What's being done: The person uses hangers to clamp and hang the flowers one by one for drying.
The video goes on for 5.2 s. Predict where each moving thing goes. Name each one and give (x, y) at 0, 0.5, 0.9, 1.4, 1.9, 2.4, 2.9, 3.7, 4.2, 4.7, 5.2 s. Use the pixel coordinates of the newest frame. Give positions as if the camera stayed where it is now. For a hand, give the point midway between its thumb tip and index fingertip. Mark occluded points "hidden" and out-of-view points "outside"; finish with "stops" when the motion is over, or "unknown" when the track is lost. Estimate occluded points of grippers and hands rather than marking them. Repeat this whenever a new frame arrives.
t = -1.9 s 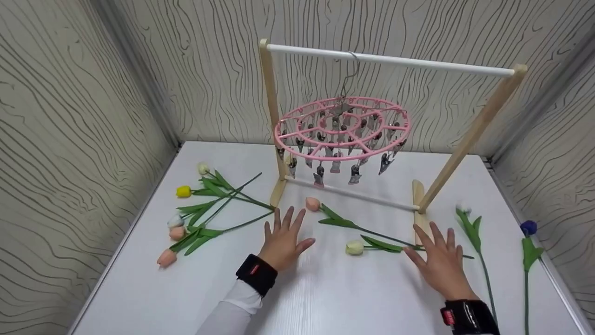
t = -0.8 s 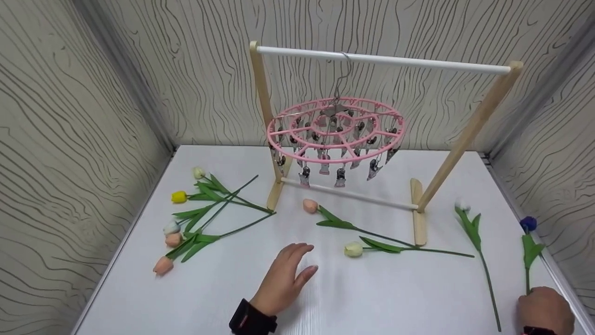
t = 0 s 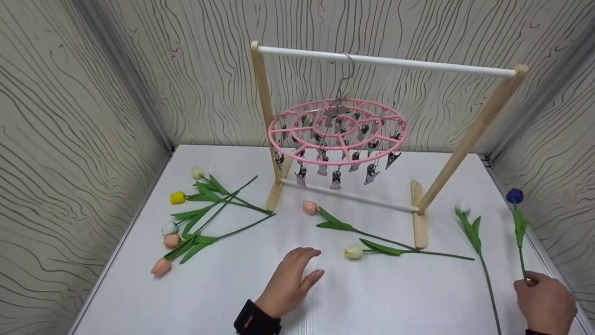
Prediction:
dark blue tulip: (520, 242) (499, 249) (494, 259) (435, 249) (367, 261) (352, 260) (343, 251) (332, 215) (327, 208) (323, 204) (326, 202)
left hand: (329, 269) (335, 274) (347, 281) (365, 274) (363, 265) (359, 269) (351, 261) (340, 226) (336, 218) (333, 213) (334, 210)
right hand: (531, 288) (547, 301) (563, 310) (491, 284) (421, 280) (404, 265) (423, 220) (354, 180) (349, 189) (356, 190) (359, 195)

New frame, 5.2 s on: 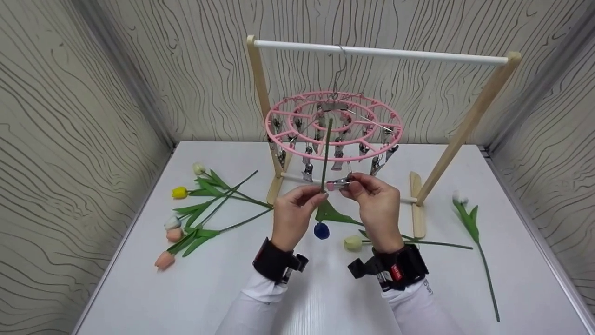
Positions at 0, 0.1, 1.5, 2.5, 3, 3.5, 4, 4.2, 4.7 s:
dark blue tulip: (323, 194) (323, 195) (331, 192) (317, 194) (303, 168) stops
left hand: (332, 202) (333, 202) (336, 197) (324, 200) (307, 232) (305, 236) (316, 231) (317, 236) (318, 247)
right hand: (356, 186) (357, 186) (358, 185) (424, 239) (430, 248) (441, 251) (469, 255) (484, 267) (497, 295)

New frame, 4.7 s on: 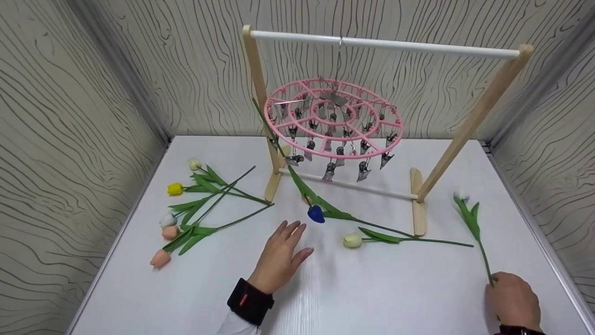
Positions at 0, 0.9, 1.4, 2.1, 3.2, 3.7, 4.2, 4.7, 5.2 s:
pale blue tulip: (478, 238) (477, 241) (452, 240) (394, 246) (340, 234) (339, 235) (333, 228) (303, 203) (291, 198)
left hand: (317, 245) (328, 258) (330, 264) (343, 260) (349, 241) (347, 245) (343, 236) (313, 211) (301, 207)
right hand: (498, 293) (513, 298) (511, 288) (464, 295) (409, 260) (401, 241) (382, 227) (351, 213) (338, 191)

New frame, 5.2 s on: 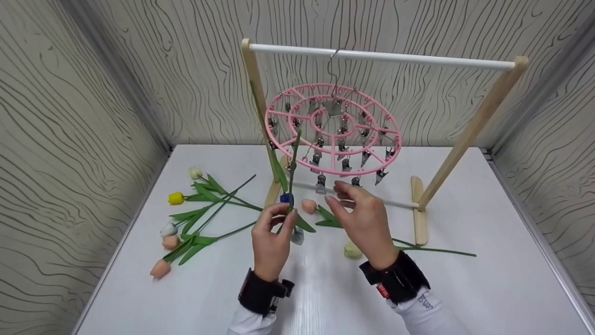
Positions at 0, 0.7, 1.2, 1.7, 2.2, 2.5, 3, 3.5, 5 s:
pale blue tulip: (290, 209) (286, 210) (284, 212) (292, 206) (297, 203) (306, 200) (318, 201) (324, 209) (330, 207)
left hand: (300, 218) (298, 214) (295, 213) (302, 207) (308, 203) (315, 201) (326, 203) (330, 206) (334, 205)
right hand: (337, 201) (320, 212) (310, 185) (304, 181) (323, 179) (333, 180) (341, 182) (349, 183) (345, 187)

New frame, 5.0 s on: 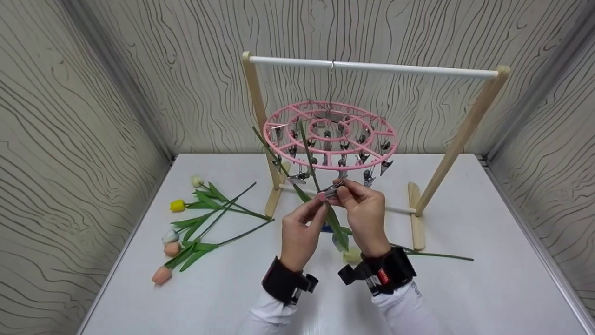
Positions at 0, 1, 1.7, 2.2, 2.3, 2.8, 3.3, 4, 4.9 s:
pale blue tulip: (325, 202) (317, 203) (306, 199) (286, 192) stops
left hand: (332, 209) (328, 212) (316, 211) (307, 214) (304, 217) (291, 239) (315, 275) (326, 286) (328, 284)
right hand: (343, 191) (337, 194) (370, 229) (400, 245) (410, 246) (449, 261) (450, 265) (398, 245) (398, 250)

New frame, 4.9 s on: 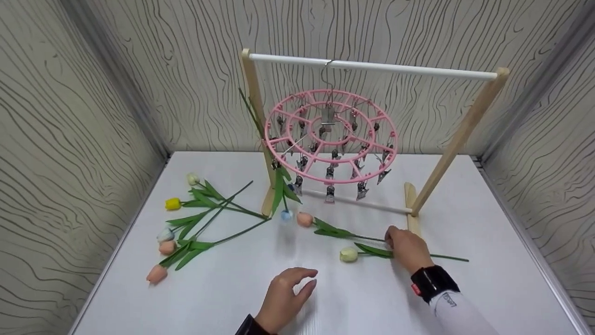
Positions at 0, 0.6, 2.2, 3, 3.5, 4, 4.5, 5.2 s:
peach tulip: (347, 234) (362, 221) (345, 272) (333, 257) (322, 237) (315, 226) (312, 217) (316, 214)
left hand: (325, 283) (331, 274) (353, 282) (344, 265) (336, 246) (331, 230) (327, 224) (331, 219)
right hand: (394, 249) (412, 234) (386, 254) (390, 218) (348, 201) (338, 196) (344, 202) (351, 201)

